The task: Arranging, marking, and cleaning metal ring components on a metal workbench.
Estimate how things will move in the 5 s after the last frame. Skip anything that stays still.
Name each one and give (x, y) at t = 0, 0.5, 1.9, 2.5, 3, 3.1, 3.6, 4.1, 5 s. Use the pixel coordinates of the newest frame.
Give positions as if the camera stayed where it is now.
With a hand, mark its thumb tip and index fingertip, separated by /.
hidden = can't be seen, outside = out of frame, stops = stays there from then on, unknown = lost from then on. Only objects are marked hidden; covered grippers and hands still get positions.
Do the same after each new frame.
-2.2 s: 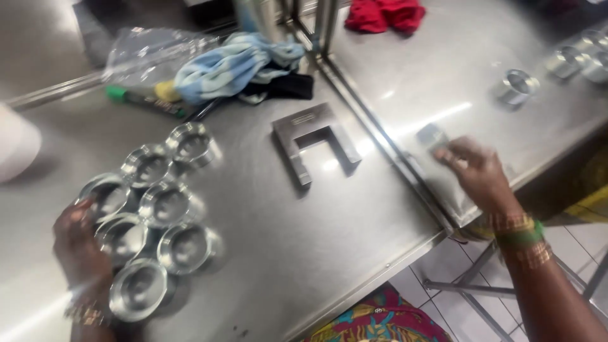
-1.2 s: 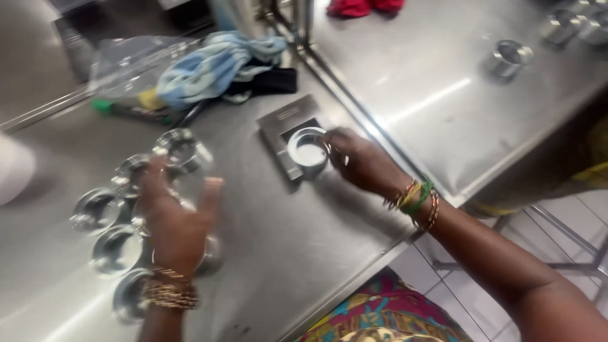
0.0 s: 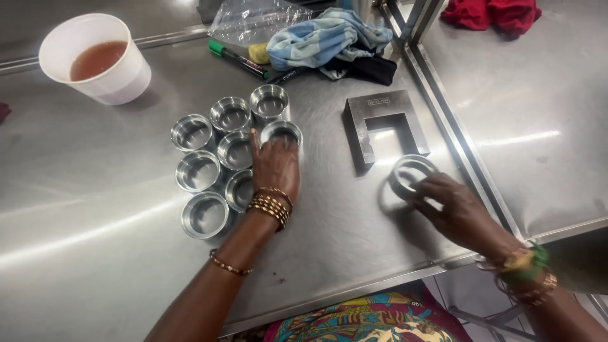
shiny steel ring: (412, 177) (402, 138) (297, 168) stops
shiny steel ring: hidden (606, 101) (403, 151) (413, 130) (366, 234) (327, 250) (211, 269) (230, 250) (215, 263)
shiny steel ring: hidden hidden outside outside (542, 138) (509, 151) (409, 153) (405, 132) (406, 150)
shiny steel ring: hidden hidden (582, 84) (582, 84) (582, 84) (582, 84) (582, 84) (582, 84) (565, 126)
left hand: (287, 157)/(294, 150) (364, 157)/(353, 131) (326, 184)/(312, 155) (436, 166)/(415, 145) (374, 257)/(370, 247) (341, 279)/(335, 267) (247, 270)/(228, 265) (261, 260)/(232, 271) (427, 184)/(414, 168)
right hand: (415, 205)/(411, 199) (399, 162)/(388, 150) (401, 184)/(397, 175) (516, 137)/(527, 116) (540, 150)/(540, 157) (513, 175)/(513, 173) (401, 183)/(401, 178) (402, 163)/(400, 148) (543, 143)/(550, 148)

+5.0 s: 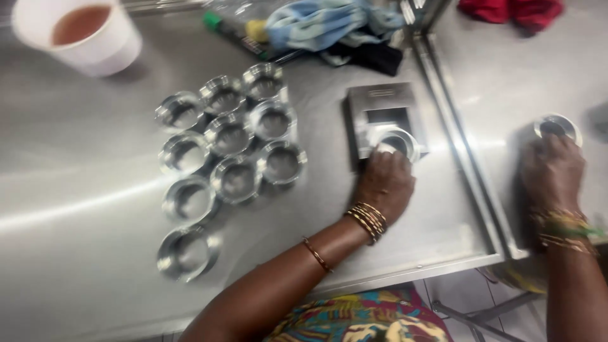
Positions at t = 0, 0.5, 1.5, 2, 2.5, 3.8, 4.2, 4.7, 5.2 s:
shiny steel ring: (395, 145) (262, 226) (239, 230) stops
shiny steel ring: (557, 133) (398, 177) (400, 129) (399, 152) (310, 205) (292, 212) stops
shiny steel ring: outside outside outside (605, 116) (421, 178) (401, 155) (375, 139) (322, 74) (314, 84)
left hand: (413, 182)/(401, 165) (266, 257)/(277, 241) (363, 195)/(349, 158) (410, 188)/(402, 167) (323, 235)/(318, 224) (296, 239)/(273, 214) (289, 147)/(264, 97) (306, 152)/(275, 89) (309, 158)/(284, 91)
right hand: (533, 148)/(539, 154) (409, 205)/(406, 196) (481, 119)/(494, 99) (575, 126)/(595, 120) (426, 202)/(425, 191) (375, 183)/(390, 185) (368, 162)/(377, 156) (308, 97)/(310, 93) (376, 82)/(378, 65)

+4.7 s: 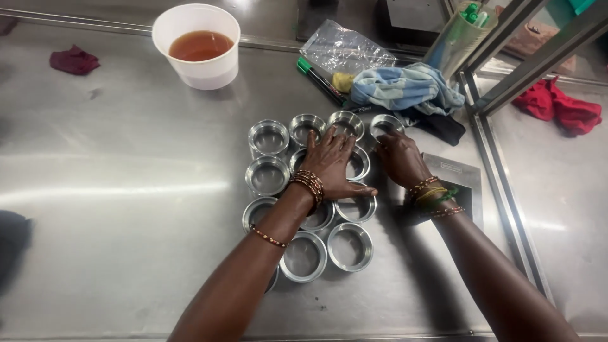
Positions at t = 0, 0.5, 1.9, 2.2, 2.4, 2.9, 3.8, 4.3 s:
shiny steel ring: hidden hidden hidden hidden hidden outside (479, 228) (465, 202)
left hand: (373, 194)/(350, 134) (374, 201)/(359, 137) (276, 135)/(288, 126) (345, 198)/(346, 139) (380, 202)/(370, 140) (390, 208)/(379, 146) (440, 235)/(442, 197) (373, 228)/(365, 201)
right hand: (377, 147)/(378, 143) (444, 146)/(448, 132) unknown

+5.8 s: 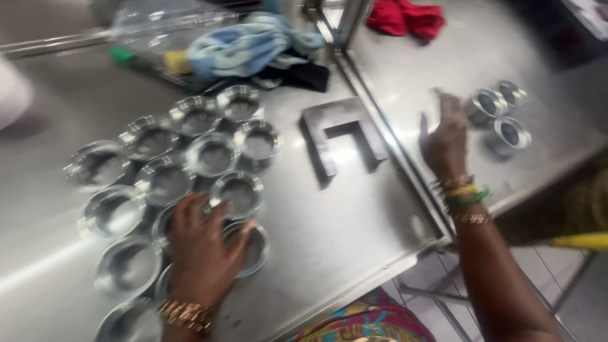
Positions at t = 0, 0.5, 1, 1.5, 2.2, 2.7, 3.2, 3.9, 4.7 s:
shiny steel ring: (508, 136) (497, 146) (363, 173) (361, 141) (305, 191) (284, 175) stops
shiny steel ring: (485, 106) (485, 106) (485, 106) (485, 106) (485, 106) (485, 106) (455, 132) (352, 148) (293, 219)
left hand: (251, 224)/(225, 202) (255, 221)/(229, 201) (256, 221)/(229, 202) (266, 220)/(238, 198) (260, 216)/(233, 195) (258, 221)/(233, 199) (258, 218)/(231, 200) (257, 217)/(230, 200) (272, 229)/(232, 182)
right hand: (421, 120)/(433, 96) (479, 148)/(486, 154) (365, 198)/(357, 189) (368, 164)/(366, 159) (303, 219)/(300, 209) (395, 120)/(401, 102) (450, 139)/(453, 144) (352, 173)/(348, 167) (295, 249)/(293, 240)

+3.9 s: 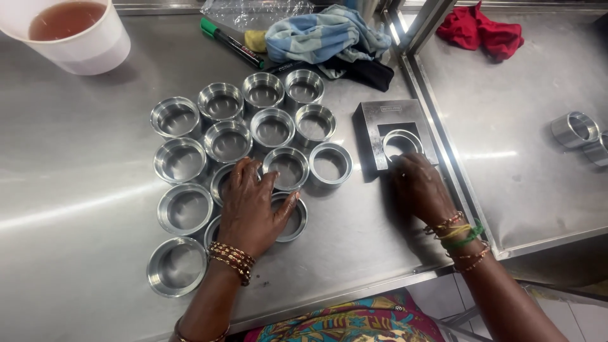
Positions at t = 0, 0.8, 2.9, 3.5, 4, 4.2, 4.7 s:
shiny steel ring: (402, 147) (331, 204) stops
shiny steel ring: (575, 130) (575, 130) (526, 148) (405, 156) (405, 145) (403, 172) (303, 239)
left hand: (298, 195)/(275, 173) (311, 209)/(280, 157) (162, 245)/(147, 205) (171, 209)/(152, 171) (169, 198)/(152, 166) (182, 202)/(156, 167) (298, 256)/(301, 224)
right hand: (395, 173)/(392, 166) (327, 234)/(325, 225) (517, 158)/(519, 166) (395, 187)/(393, 179) (392, 170)/(394, 167) (395, 196)/(394, 192) (362, 226)/(340, 223)

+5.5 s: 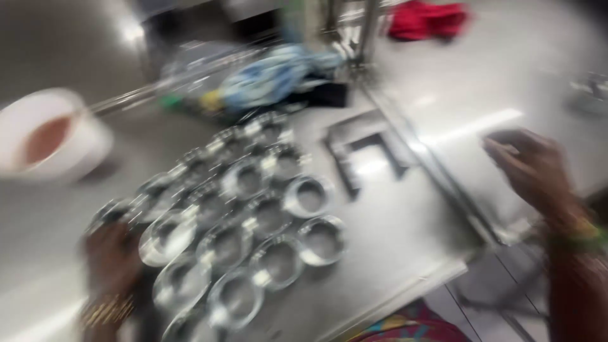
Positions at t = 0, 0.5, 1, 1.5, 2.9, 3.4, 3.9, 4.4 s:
shiny steel ring: (114, 218) (124, 205) (133, 192) (126, 199) stops
shiny steel ring: (593, 90) outside (465, 158) (382, 159) (238, 249) (89, 254) (102, 252) (68, 263)
black marker with green cap: (195, 109) (195, 109) (195, 109) (195, 109) (195, 109) (195, 109) (199, 92) (234, 183)
right hand: (492, 147)/(491, 142) (596, 94)/outside (463, 183)/(462, 177) (379, 186)/(374, 182) (262, 256)/(253, 246) (126, 268)/(116, 263) (206, 107)/(212, 94) (232, 194)/(228, 180)

